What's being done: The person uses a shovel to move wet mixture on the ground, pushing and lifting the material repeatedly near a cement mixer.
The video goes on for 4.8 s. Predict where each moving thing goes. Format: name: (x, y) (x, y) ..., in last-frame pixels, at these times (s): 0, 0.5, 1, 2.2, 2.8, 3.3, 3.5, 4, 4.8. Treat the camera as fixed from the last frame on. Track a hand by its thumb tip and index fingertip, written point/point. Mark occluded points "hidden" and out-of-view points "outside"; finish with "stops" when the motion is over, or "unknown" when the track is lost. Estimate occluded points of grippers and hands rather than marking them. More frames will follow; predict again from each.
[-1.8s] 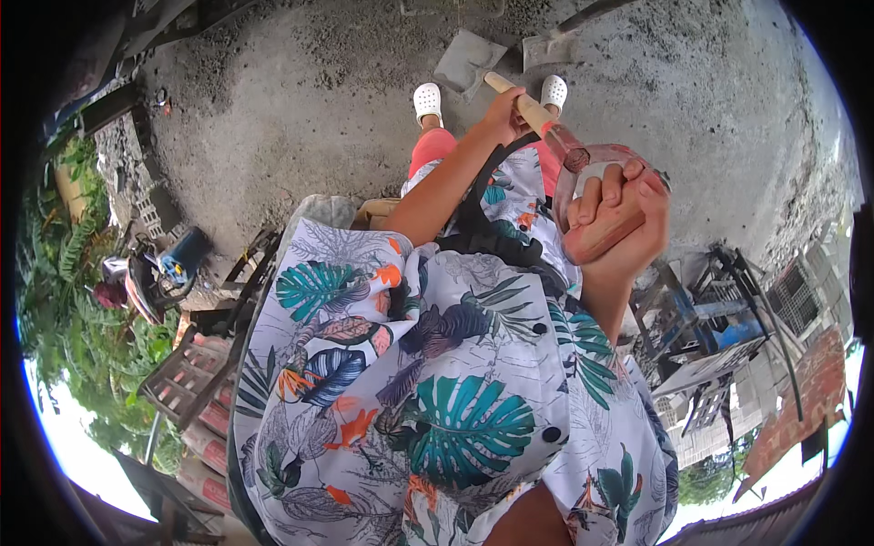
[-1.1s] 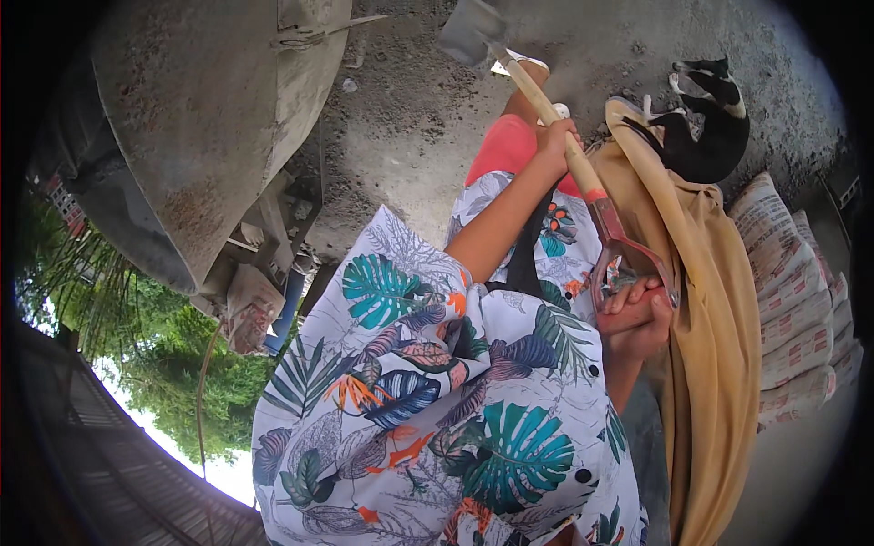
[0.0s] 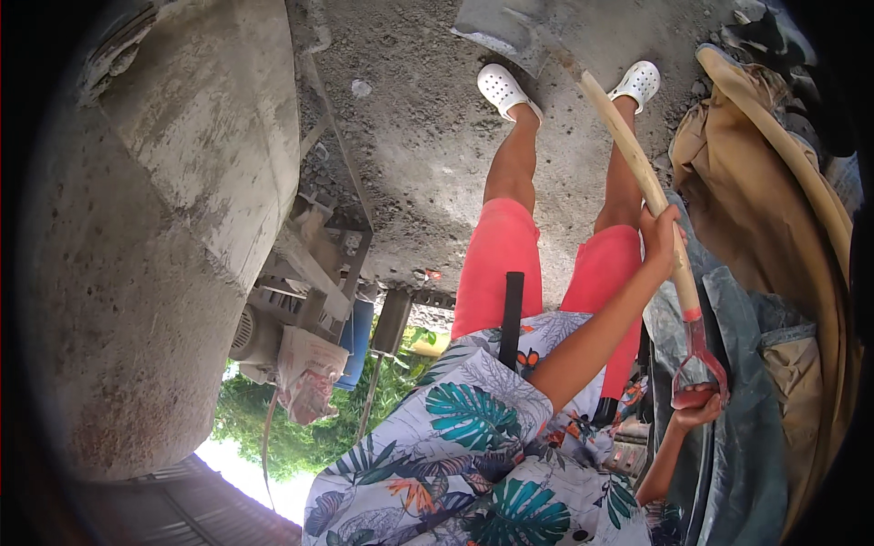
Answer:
shovel with wooden shaft and red D-grip: (635, 157) (521, 89) (538, 129) hidden hidden outside outside (711, 420) (564, 276)
left hand: (676, 204)/(664, 198) (495, 48)/(505, 61) (549, 131)/(545, 138) unknown
right hand: (721, 393)/(713, 384) (644, 229)/(635, 234) (626, 286)/(624, 289) outside/(627, 543) outside (635, 501)/(636, 491) (652, 474)/(645, 465) (626, 455)/(634, 444) (596, 409)/(611, 403)

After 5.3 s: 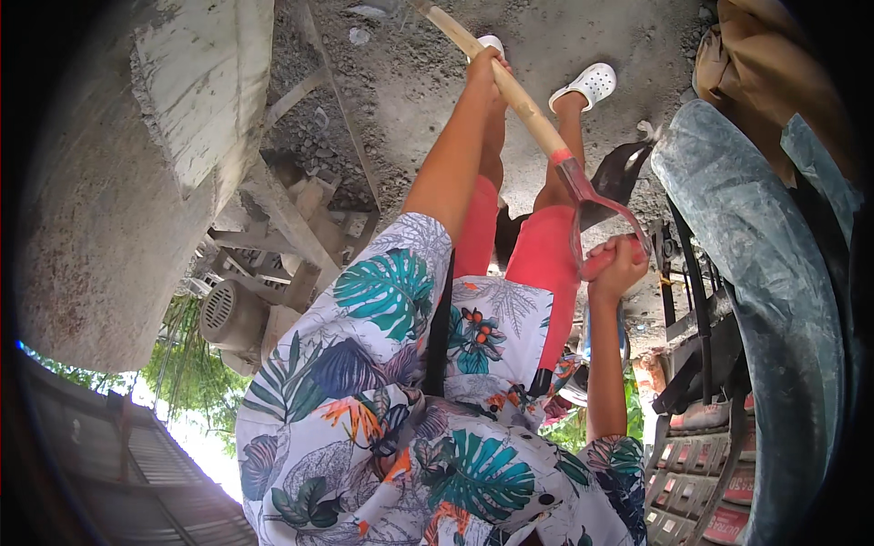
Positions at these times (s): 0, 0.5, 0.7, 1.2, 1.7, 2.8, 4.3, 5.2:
shovel with wooden shaft and red D-grip: (508, 87) (498, 82) (490, 97) (526, 157) (675, 133) outside outside (534, 31)
left hand: (498, 51)/(496, 56) (481, 52)/(480, 58) (489, 79)/(487, 84) (546, 188)/(540, 183) (694, 194)/(683, 164) (726, 15)/(689, 29) outside (518, 11)/(517, 17)
right hand: (619, 237)/(621, 241) (617, 216)/(615, 218) (596, 247)/(593, 247) (560, 345)/(560, 343) (598, 357)/(597, 345) (624, 403)/(621, 393) outside (712, 185)/(703, 190)

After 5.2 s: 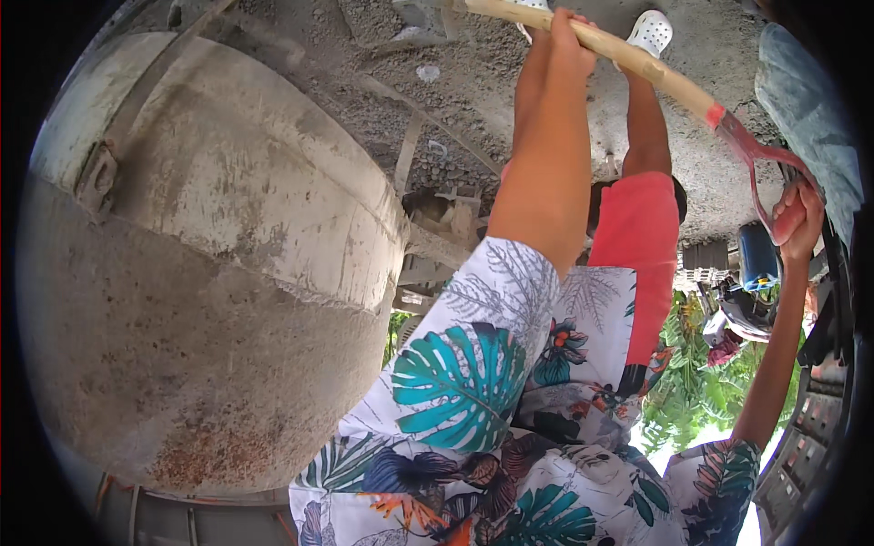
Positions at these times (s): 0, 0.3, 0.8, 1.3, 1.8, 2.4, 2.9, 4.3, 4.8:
shovel with wooden shaft and red D-grip: (601, 41) (506, 44) (502, 44) (618, 58) (571, 56) (513, 62) (586, 63) outside (263, 483)
left hand: (572, 10)/(575, 17) (429, 10)/(432, 12) (442, 24)/(448, 23) (570, 24)/(574, 29) (500, 13)/(504, 17) (458, 30)/(466, 33) (548, 24)/(553, 27) outside outside
right hand: (804, 191)/(796, 196) (705, 78)/(699, 94) (719, 92)/(713, 102) (797, 193)/(790, 200) (758, 154)/(751, 163) (717, 141)/(711, 153) (740, 201)/(731, 206) (779, 472)/(796, 448) (769, 517)/(787, 497)

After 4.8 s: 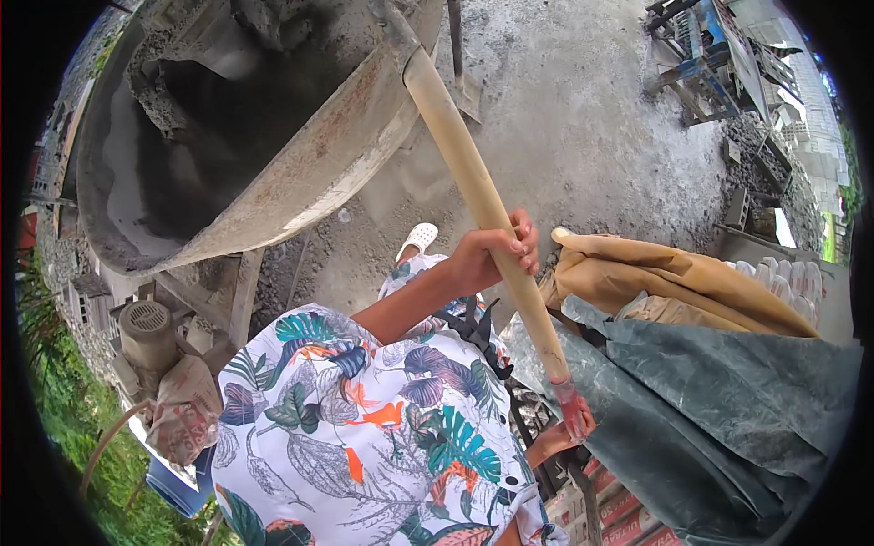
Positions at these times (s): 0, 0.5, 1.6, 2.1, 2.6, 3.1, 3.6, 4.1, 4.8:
shovel with wooden shaft and red D-grip: (478, 184) (514, 174) (431, 359) (406, 341) (398, 321) (424, 373) (401, 333) (372, 286) (422, 364)
left hand: (520, 245)/(522, 236) (529, 189)/(528, 186) (442, 340)/(437, 342) (414, 334)/(413, 334) (405, 299)/(403, 301) (431, 371)/(426, 369) (404, 312)/(402, 313) (373, 259)/(370, 260) (428, 364)/(422, 341)
right hand: (591, 419)/(591, 407) (518, 406)/(514, 399) (390, 495)/(392, 495) (409, 465)/(412, 465) (420, 436)/(424, 436) (453, 490)/(446, 492) (434, 435)/(434, 436) (411, 387)/(413, 388) (432, 484)/(429, 486)

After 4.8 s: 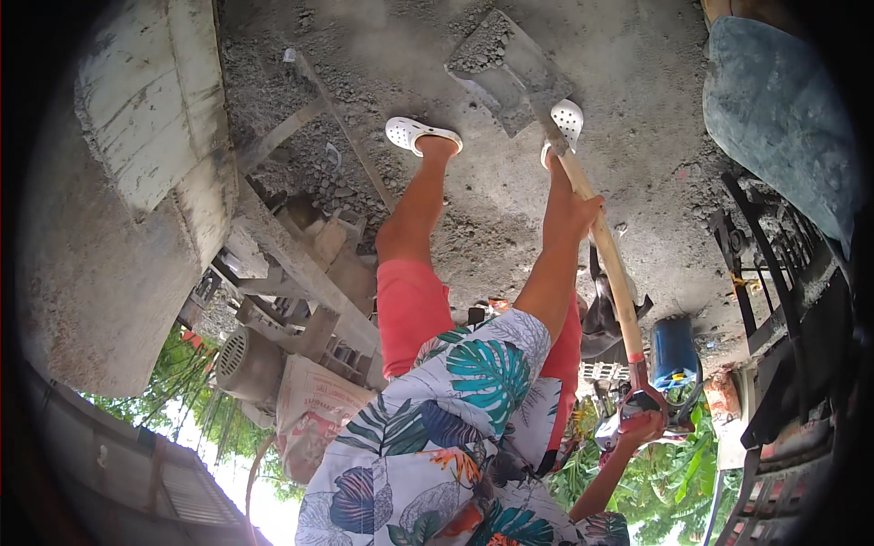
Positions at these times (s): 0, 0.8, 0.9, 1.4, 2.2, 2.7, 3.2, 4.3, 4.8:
shovel with wooden shaft and red D-grip: (590, 205) (419, 73) (431, 74) (569, 200) (427, 5) (409, 26) (509, 176) (466, 86) (512, 76)
left hand: (600, 199)/(568, 160) (395, 29)/(391, 33) (417, 37)/(413, 41) (577, 199)/(556, 179) outside outside (516, 152)/(479, 159) (434, 63)/(441, 66) (494, 55)/(497, 69)
right hand: (658, 410)/(653, 414) (587, 258)/(590, 259) (598, 270)/(600, 273) (621, 402)/(617, 407) (550, 220)/(553, 223) (564, 251)/(563, 256) (653, 361)/(649, 356) (746, 180)/(742, 186) (819, 214)/(814, 225)

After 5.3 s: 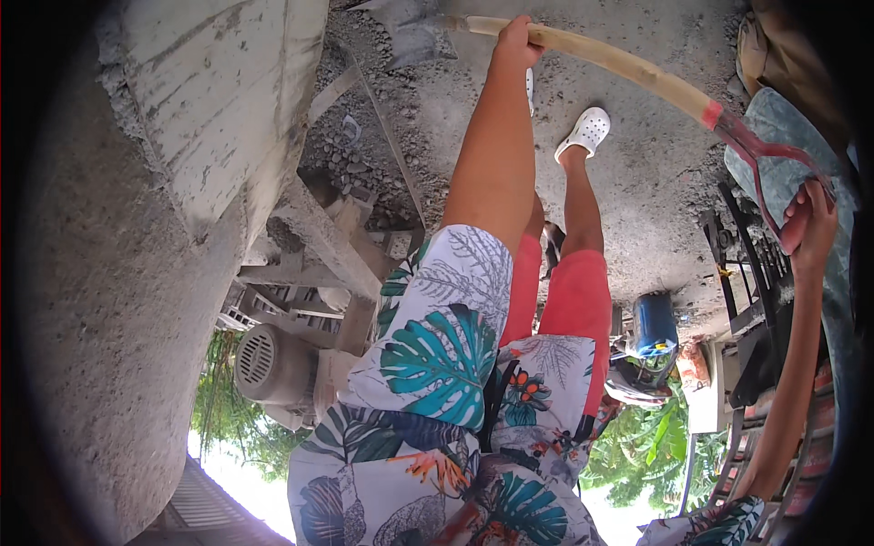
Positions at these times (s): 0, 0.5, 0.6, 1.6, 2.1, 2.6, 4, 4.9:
shovel with wooden shaft and red D-grip: (590, 51) (595, 115) (595, 128) (644, 35) (604, 52) (567, 183) hidden (686, 207)
left hand: (517, 11)/(522, 15) (541, 67)/(541, 70) (543, 80)/(541, 83) outside (523, 12)/(521, 13) (569, 171)/(527, 162) unknown
right hand: (808, 171)/(805, 179) (747, 236)/(745, 237) (739, 251)/(736, 256) unknown

